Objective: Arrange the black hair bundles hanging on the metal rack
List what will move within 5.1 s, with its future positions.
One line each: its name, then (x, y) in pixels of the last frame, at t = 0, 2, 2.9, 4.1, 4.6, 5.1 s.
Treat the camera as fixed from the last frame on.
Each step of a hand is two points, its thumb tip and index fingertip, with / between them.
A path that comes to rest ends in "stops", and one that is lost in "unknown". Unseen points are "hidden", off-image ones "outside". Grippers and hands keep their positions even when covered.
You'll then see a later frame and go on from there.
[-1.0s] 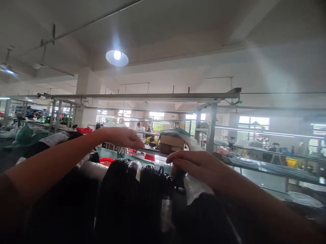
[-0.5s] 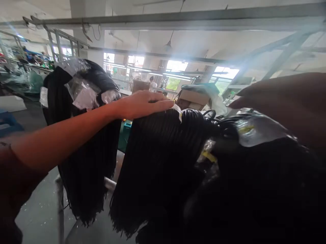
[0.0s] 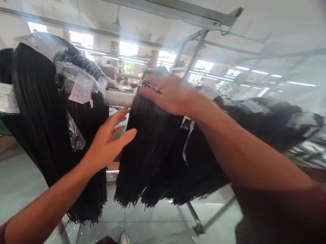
black bundle with white label: (140, 146) (135, 134) (161, 227) hidden hidden hidden
left hand: (136, 126)/(130, 107) (131, 173)/(116, 164) (98, 102)/(99, 86) outside unknown
right hand: (136, 90)/(142, 82) (150, 96)/(116, 102) unknown

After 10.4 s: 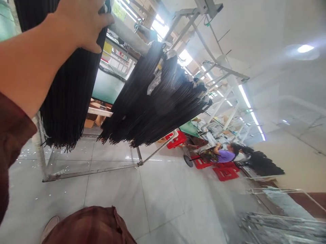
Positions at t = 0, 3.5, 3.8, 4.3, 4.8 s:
plain black bundle: (132, 94) (132, 94) (137, 87) (138, 68) (144, 52)
left hand: (103, 50)/(113, 19) (133, 75)/(130, 72) (152, 72)/(144, 65) (148, 50)/(138, 52) (148, 66)/(144, 58)

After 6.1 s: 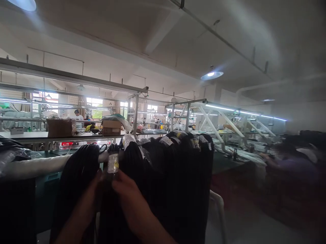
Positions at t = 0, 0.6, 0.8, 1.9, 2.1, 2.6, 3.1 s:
black bundle with yellow tag: (111, 200) (113, 207) (112, 204) (113, 208) (110, 213) (107, 221) (110, 203)
left hand: (106, 170)/(110, 170) (104, 176)/(110, 174) (103, 178)/(108, 172) (112, 184)/(111, 166) (109, 185)/(108, 173) (122, 171)/(129, 163) (118, 175)/(117, 157)
right hand: (115, 184)/(110, 169) (110, 203)/(119, 170) (114, 212)/(123, 177) (119, 187)/(119, 168) (120, 189)/(120, 169) (120, 203)/(126, 175) (115, 204)/(125, 167)

